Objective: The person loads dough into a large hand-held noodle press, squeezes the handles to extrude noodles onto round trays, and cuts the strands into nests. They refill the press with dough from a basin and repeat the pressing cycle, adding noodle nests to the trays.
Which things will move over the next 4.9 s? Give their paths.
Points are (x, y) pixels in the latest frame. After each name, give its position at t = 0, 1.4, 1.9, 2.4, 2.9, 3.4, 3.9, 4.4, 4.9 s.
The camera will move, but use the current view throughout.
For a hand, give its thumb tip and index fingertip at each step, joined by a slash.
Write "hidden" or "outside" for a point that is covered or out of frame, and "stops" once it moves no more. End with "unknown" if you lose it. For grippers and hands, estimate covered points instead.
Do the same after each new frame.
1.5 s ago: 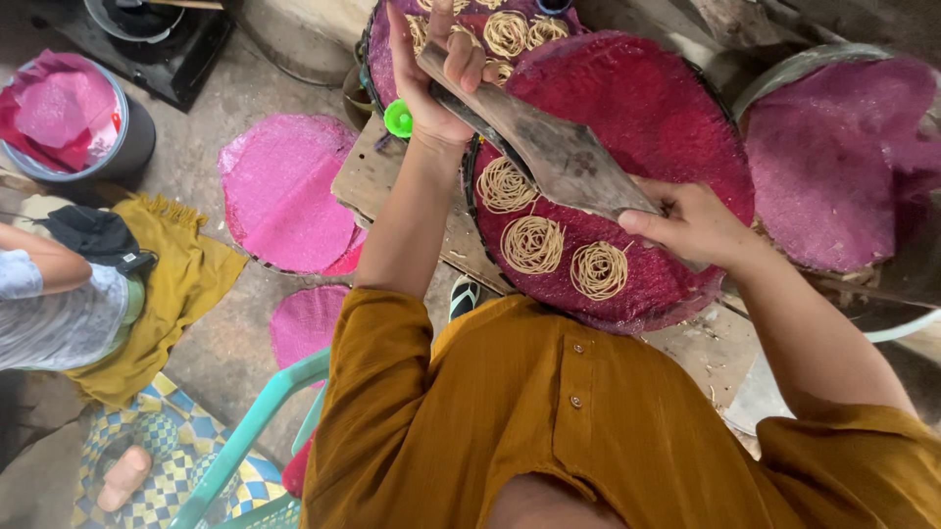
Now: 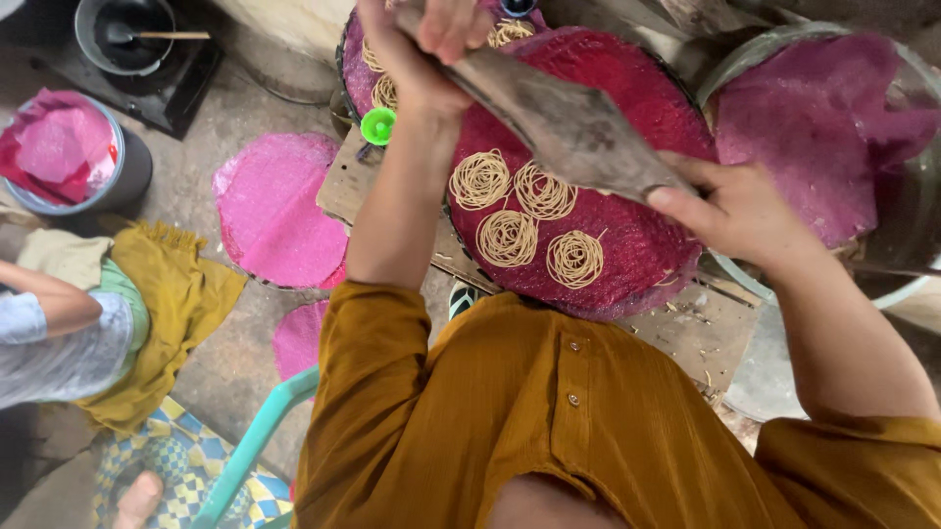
black wooden noodle press barrel: hidden hidden (740, 177) (848, 252) (747, 185) (692, 140) (591, 190) (646, 183) (763, 215)
wooden press plunger with white piston: (576, 132) (628, 140) (782, 153) (923, 329) outside (815, 235) (693, 257) (689, 256) (743, 278)
long wooden-handled spatula: (900, 270) (900, 270) (900, 270) (844, 278) (814, 282) (796, 284) (740, 272) (820, 298) outside
lump of tan dough: hidden hidden hidden hidden hidden hidden hidden (717, 254) (863, 201)
left hand: outside/(416, 10) (548, 143)/(532, 154) (734, 129)/(740, 109) (775, 258)/(781, 245) (814, 218)/(841, 188) (723, 191)/(771, 138) (628, 240)/(662, 199) (668, 231)/(686, 194) (758, 223)/(764, 202)
right hand: (661, 205)/(668, 164) (673, 220)/(671, 214) (810, 166)/(793, 174) (916, 279)/outside outside (749, 268)/(769, 277) (692, 262)/(695, 261) (787, 301)/(790, 286) outside

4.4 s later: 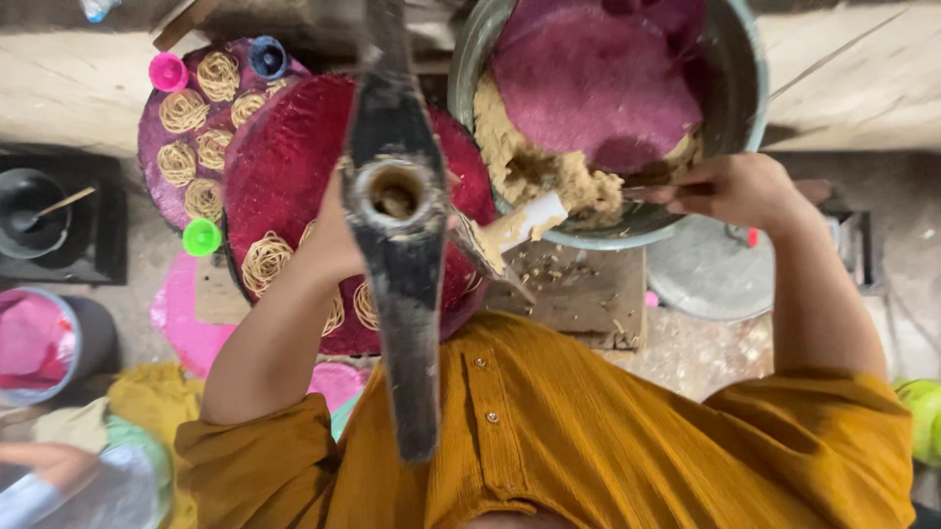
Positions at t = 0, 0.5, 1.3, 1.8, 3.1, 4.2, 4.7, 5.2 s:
black wooden noodle press barrel: (394, 198) (584, 148) (553, 121) (585, 145) (557, 138) (555, 122) (556, 130) (540, 113)
wooden press plunger with white piston: (478, 247) (597, 217) (595, 192) (555, 220) (535, 207) (539, 212) (535, 209) (536, 198)
long wooden-handled spatula: (706, 191) (855, 75) (816, 48) (757, 50) (788, 50) (777, 75) (784, 59) (790, 69)
lump of tan dough: (591, 191) (627, 110) (571, 77) (595, 102) (579, 112) (565, 77) (563, 95) (545, 73)
left hand: (446, 231)/(441, 189) (581, 159)/(580, 133) (545, 131)/(535, 112) (558, 142)/(559, 132) (544, 132)/(543, 121) (538, 124)/(535, 114) (538, 123)/(532, 114) (528, 123)/(521, 101)
right hand: (672, 211)/(674, 191) (782, 117)/(777, 69) (799, 54)/(826, 34) (639, 102)/(641, 94) (694, 79)/(720, 60) (666, 92)/(672, 76) (696, 80)/(722, 64) (715, 76)/(737, 54)

